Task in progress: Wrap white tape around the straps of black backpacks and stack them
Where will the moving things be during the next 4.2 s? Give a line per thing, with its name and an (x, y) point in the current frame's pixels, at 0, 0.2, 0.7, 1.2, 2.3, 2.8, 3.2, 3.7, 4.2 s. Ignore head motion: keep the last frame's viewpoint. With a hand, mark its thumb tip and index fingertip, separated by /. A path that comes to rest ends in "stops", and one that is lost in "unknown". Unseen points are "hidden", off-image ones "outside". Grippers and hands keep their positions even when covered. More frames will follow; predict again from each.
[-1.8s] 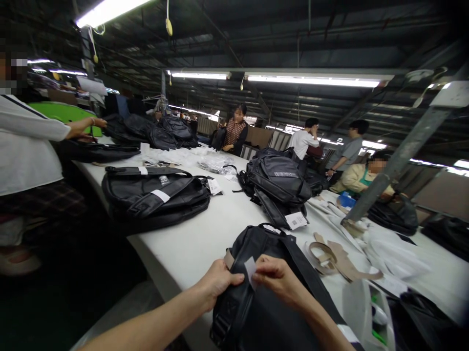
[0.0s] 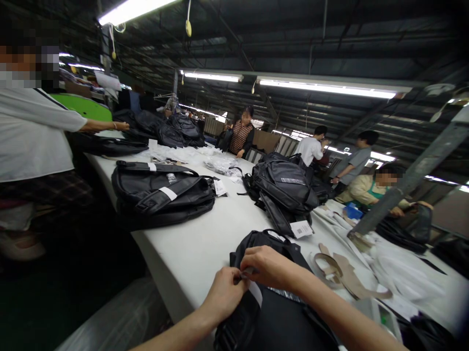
black backpack: (277, 304) (276, 301) (280, 302) (292, 309) (297, 318) (293, 316) (289, 315) (284, 313) (284, 308)
white tape strip: (249, 286) (240, 280) (243, 274) (251, 285) (263, 295) (263, 296) (262, 296) (262, 297) (258, 293)
left hand: (249, 282)/(247, 291) (243, 290)/(243, 292) (250, 275)/(247, 287) (257, 284)/(251, 289) (267, 297)/(259, 294) unknown
right hand: (248, 274)/(242, 277) (246, 284)/(239, 284) (262, 304)/(242, 282) (271, 316)/(257, 292) outside outside outside (276, 305)/(274, 320) (266, 300)/(274, 317)

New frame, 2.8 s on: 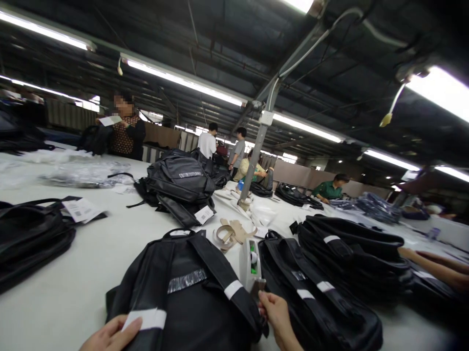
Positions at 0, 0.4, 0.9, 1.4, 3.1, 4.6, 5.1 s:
black backpack: (178, 313) (172, 316) (164, 320) (167, 314) (182, 333) (156, 304) (157, 301)
white tape strip: (141, 323) (138, 325) (134, 329) (135, 325) (156, 312) (99, 279) (86, 285)
right hand: (259, 292)/(259, 304) (253, 287)/(253, 295) (146, 325)/(150, 340) (148, 322)/(158, 333) (256, 320)/(244, 314) outside/(193, 322) (175, 319)/(176, 304)

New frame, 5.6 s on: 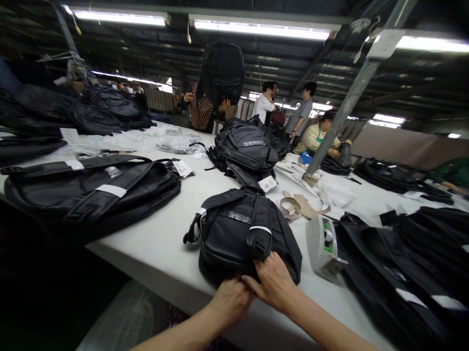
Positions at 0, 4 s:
black backpack: (245, 239) (249, 219)
left hand: (251, 299)/(255, 293) (241, 193)/(239, 198)

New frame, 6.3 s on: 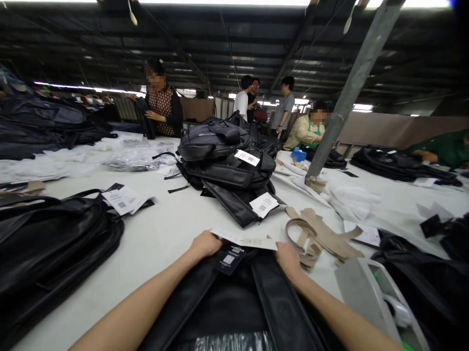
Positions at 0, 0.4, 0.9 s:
black backpack: (234, 307) (235, 344) outside
left hand: (225, 238)/(222, 239) (224, 233)/(222, 240) outside

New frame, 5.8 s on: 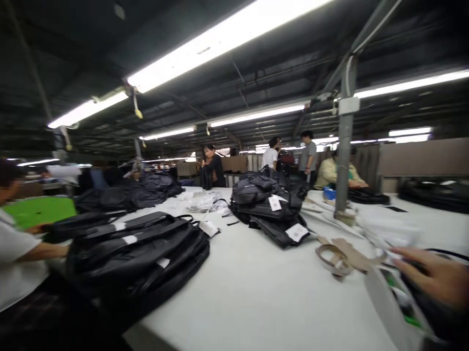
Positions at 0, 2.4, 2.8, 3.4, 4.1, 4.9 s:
black backpack: (265, 192) hidden hidden (303, 348) outside outside

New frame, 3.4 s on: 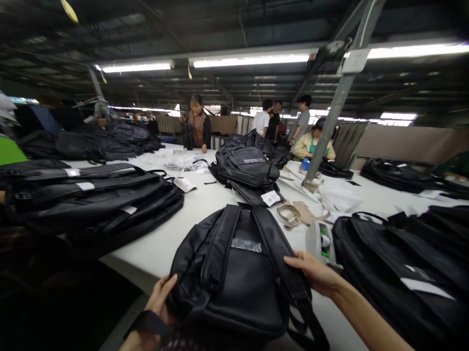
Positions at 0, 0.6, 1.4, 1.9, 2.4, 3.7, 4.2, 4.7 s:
black backpack: (238, 268) (252, 276) (252, 285) (246, 298) (249, 305) (240, 261) (224, 256) (233, 240)
left hand: (178, 274)/(174, 271) (196, 293)/(191, 286) (241, 241)/(242, 241) (254, 235)/(254, 211) (270, 267)/(282, 261) (240, 227)/(252, 238) (260, 225)/(279, 226) (278, 212)/(282, 217)
right hand: (286, 260)/(281, 261) (306, 233)/(298, 228) (309, 244)/(298, 242) (275, 226)/(274, 224) (285, 247)/(281, 246) unknown

